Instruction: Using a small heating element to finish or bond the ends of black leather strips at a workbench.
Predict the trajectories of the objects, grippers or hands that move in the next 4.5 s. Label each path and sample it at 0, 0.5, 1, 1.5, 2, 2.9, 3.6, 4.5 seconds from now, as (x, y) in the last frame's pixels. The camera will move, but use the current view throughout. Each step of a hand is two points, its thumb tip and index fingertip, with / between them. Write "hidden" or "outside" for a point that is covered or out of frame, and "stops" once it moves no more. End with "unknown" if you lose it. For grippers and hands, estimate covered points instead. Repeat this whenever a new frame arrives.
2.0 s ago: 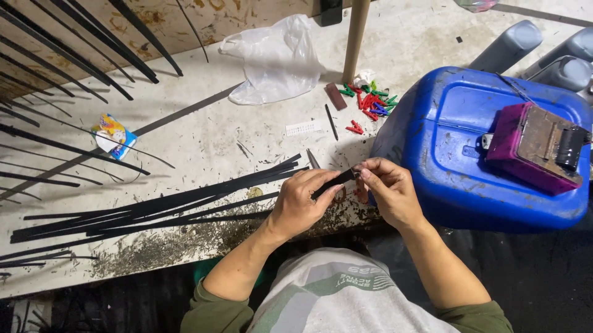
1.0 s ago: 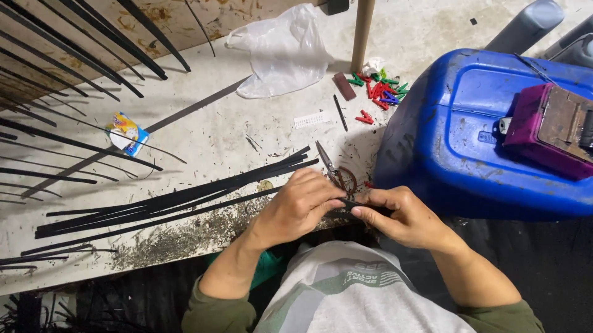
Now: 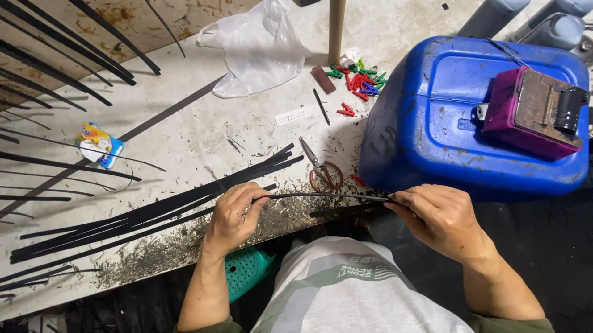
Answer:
long black leather strip: (324, 194) (339, 198) (331, 184) (339, 184) (327, 173) (344, 172) (422, 148) (541, 91)
left hand: (268, 200)/(269, 198) (324, 211)/(328, 191) (271, 189)/(277, 177) (325, 194)/(332, 175) (257, 173)/(265, 166) (313, 164)/(322, 144) (383, 139)/(389, 133) (528, 86)/(533, 83)
right hand: (388, 200)/(392, 202) (372, 199)/(386, 204) (395, 194)/(399, 187) (361, 192)/(359, 181) (398, 184)/(395, 173) (405, 179)/(397, 172) (505, 172)/(503, 168) (570, 102)/(575, 103)

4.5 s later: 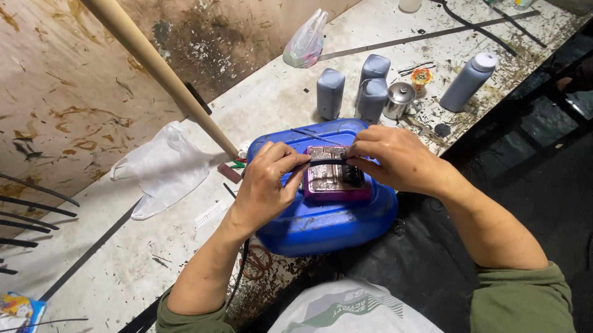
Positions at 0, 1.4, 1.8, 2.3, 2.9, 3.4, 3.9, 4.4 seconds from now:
long black leather strip: (322, 162) (324, 161) (340, 161) (359, 162) (354, 164) (361, 166) (352, 165) (361, 168)
left hand: (305, 164)/(308, 161) (308, 164)/(311, 162) (326, 165)/(329, 162) (343, 165)/(346, 165) (337, 169)/(350, 166) (335, 170)/(342, 172) stops
right hand: (350, 160)/(354, 159) (351, 160)/(352, 161) (369, 163)/(371, 160) (384, 162)/(388, 159) (365, 163)/(373, 163) (392, 166)/(397, 164) (359, 168)/(367, 165) (395, 170)/(399, 171)

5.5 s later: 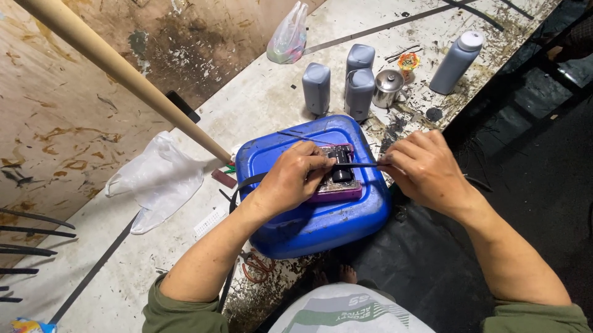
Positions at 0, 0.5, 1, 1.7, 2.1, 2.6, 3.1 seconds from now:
right hand: (383, 165)/(386, 164) (362, 166)/(364, 159) (366, 161)/(372, 160) (376, 166)/(377, 156) (355, 162)/(363, 161) (395, 165)/(401, 164) (351, 161)/(356, 159)

